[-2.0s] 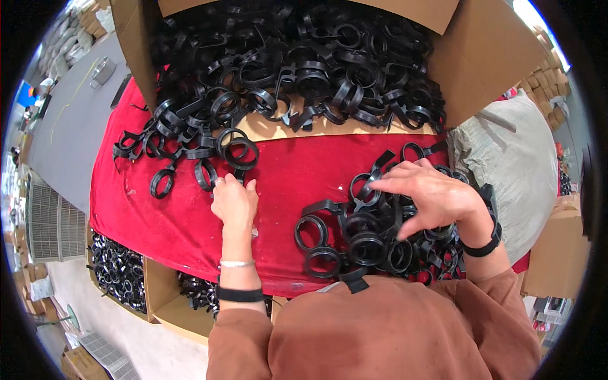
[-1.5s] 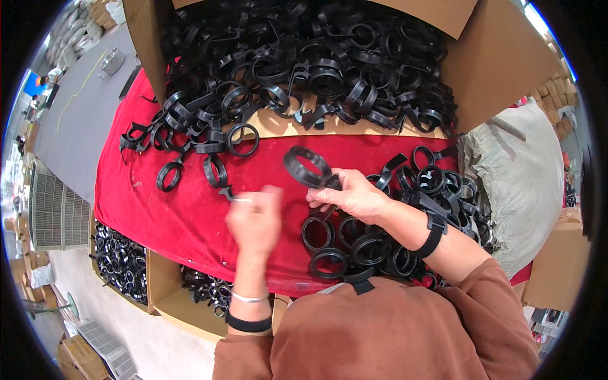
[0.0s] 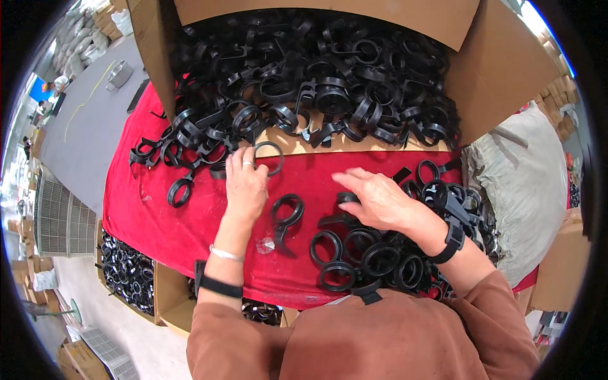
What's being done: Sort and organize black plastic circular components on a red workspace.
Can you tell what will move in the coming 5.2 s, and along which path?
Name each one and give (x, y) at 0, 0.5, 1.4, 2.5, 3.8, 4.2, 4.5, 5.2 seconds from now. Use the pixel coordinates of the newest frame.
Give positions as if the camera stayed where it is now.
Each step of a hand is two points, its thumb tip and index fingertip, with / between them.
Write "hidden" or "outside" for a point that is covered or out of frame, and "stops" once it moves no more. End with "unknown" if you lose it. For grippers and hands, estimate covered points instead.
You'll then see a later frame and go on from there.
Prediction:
black plastic ring with hook: (349, 201) (338, 187) hidden hidden hidden hidden hidden hidden
black plastic ring with hook: (219, 170) (254, 175) (321, 226) (323, 182) (292, 234) stops
black plastic ring with hook: hidden hidden (226, 159) (226, 159) (227, 154) (293, 187) (305, 179) (299, 175)
left hand: (262, 177)/(260, 170) (262, 186)/(248, 169) (289, 196)/(312, 213) (312, 226)/(311, 220) (234, 169)/(224, 144) (314, 222)/(318, 206) (301, 218)/(301, 196) (298, 216)/(291, 207)
right hand: (347, 209)/(339, 177) (349, 191)/(343, 179) (357, 217)/(341, 184) (336, 204)/(330, 169) (412, 202)/(408, 178) (352, 233)/(346, 197) (338, 219)/(335, 205) (305, 178)/(303, 173)

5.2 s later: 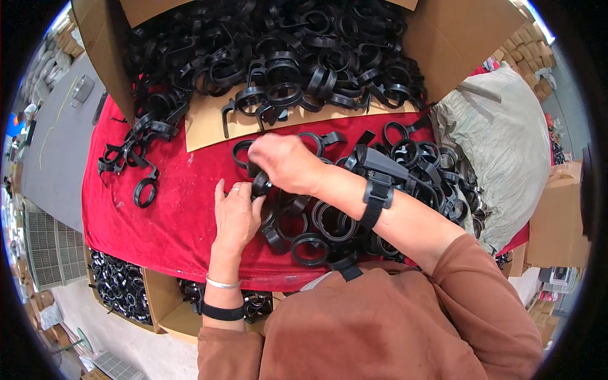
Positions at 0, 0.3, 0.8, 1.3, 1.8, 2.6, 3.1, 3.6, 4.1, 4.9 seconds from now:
black plastic ring with hook: (246, 154) (246, 132) (285, 191) (294, 212) (289, 215) (289, 215) hidden hidden hidden hidden
black plastic ring with hook: (260, 185) (219, 169) (245, 174) (257, 182) (269, 191) (277, 160) (490, 150) (520, 252) hidden hidden
black plastic ring with hook: (145, 193) (145, 193) (145, 193) (145, 193) (145, 193) (168, 194) (222, 181) hidden hidden (239, 190)
left hand: (260, 198)/(251, 191) (221, 189)/(227, 185) (243, 201)/(245, 193) (255, 213)/(253, 202) (241, 202)/(237, 194) (147, 207)/(163, 207) (219, 181)/(208, 169) (206, 185)/(216, 179) (215, 178)/(219, 173) (233, 134)/(214, 117)
right hand: (258, 157)/(255, 152) (313, 113)/(304, 115) (345, 140)/(338, 143) (349, 162)/(348, 152) (284, 183)/(280, 177) (297, 176)/(297, 168) (502, 178)/(498, 171) (519, 258)/(515, 258) (472, 294)/(467, 294) (381, 127)/(376, 114)

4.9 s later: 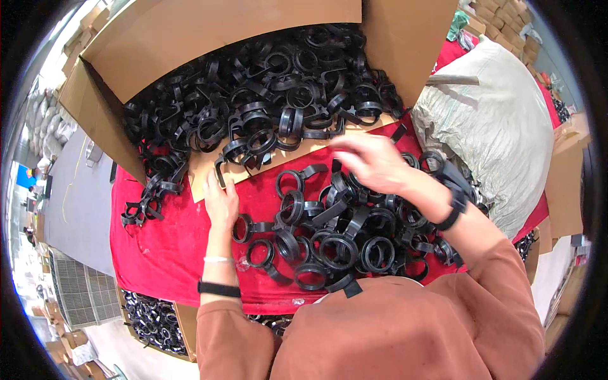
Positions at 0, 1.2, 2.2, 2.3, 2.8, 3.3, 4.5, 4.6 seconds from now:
black plastic ring with hook: (236, 152) (232, 201) (203, 177) (203, 185) (238, 220) (260, 231) hidden hidden
black plastic ring with hook: hidden (230, 165) (272, 155) (269, 158) (289, 195) (302, 242) stops
left hand: (227, 182)/(209, 171) (224, 230)/(207, 209) (222, 194)/(224, 195) (220, 203)/(221, 204) (210, 224)/(202, 215) (232, 241)/(237, 221) (285, 174)/(277, 147) (289, 177)/(285, 147)
right hand: (338, 157)/(333, 145) (315, 196)/(308, 185) (294, 163)/(288, 158) (291, 168)/(287, 162) (317, 201)/(312, 197) (320, 163)/(323, 150) (293, 147)/(290, 151) (294, 150)/(291, 153)

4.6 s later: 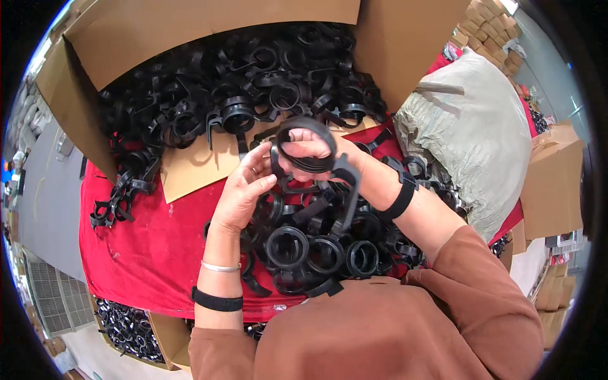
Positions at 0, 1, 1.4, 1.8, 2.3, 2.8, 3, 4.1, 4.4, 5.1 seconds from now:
black plastic ring with hook: (307, 146) (334, 222) (334, 222) (334, 222) (334, 222) (334, 222) (334, 222) hidden hidden hidden
black plastic ring with hook: (277, 161) (255, 229) (277, 206) (286, 210) (234, 193) (196, 201) (204, 204) hidden hidden hidden
black plastic ring with hook: hidden (259, 162) (259, 162) (259, 162) (257, 146) (277, 164) (298, 194) (525, 211) (486, 281) hidden
small heap of black plastic rings: (333, 231) (333, 231) (333, 231) (333, 231) (333, 231) (333, 231) (333, 231) (333, 231) (333, 231) (353, 218)
left hand: (275, 178)/(270, 145) (269, 197)/(294, 195) (291, 254)/(309, 271) (270, 222)/(260, 203) (216, 204)/(224, 201) (173, 214)/(190, 208) (179, 218)/(196, 212) (358, 276)/(354, 230) (337, 290)/(362, 271) (331, 287)/(331, 245)
right hand: (285, 148)/(280, 151) (251, 213)/(251, 201) (272, 186)/(274, 183) (285, 191)/(286, 187) (253, 160)/(267, 155) (289, 140)/(274, 151) (306, 160)/(287, 178) (525, 215)/(520, 204) (484, 284)/(481, 282) (425, 250)/(452, 224)

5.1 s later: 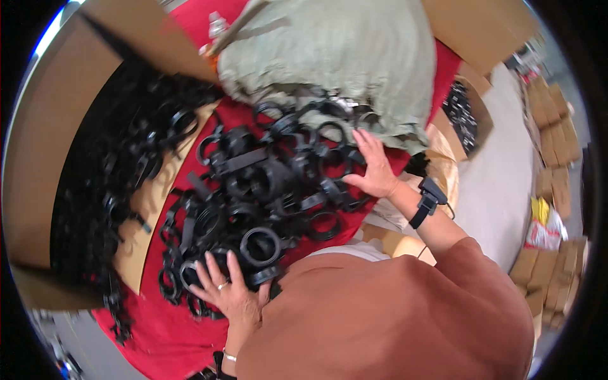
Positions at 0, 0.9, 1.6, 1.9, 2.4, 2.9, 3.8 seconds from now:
small heap of black plastic rings: (258, 199) (225, 218) stops
large heap of black plastic rings: (109, 171) (109, 171) (117, 165) (116, 166) (113, 159) (110, 158) (66, 205)
left hand: (268, 281)/(228, 254) (239, 280)/(208, 257) (153, 199)/(120, 232) (142, 178)/(117, 220) (146, 184)/(117, 218) (162, 170)/(122, 192) unknown
right hand: (345, 179)/(356, 132) (305, 197)/(301, 166) (162, 171)/(159, 108) (164, 167)/(153, 113) (167, 141)/(158, 89) (166, 140)/(174, 83) (229, 92)/(229, 83)

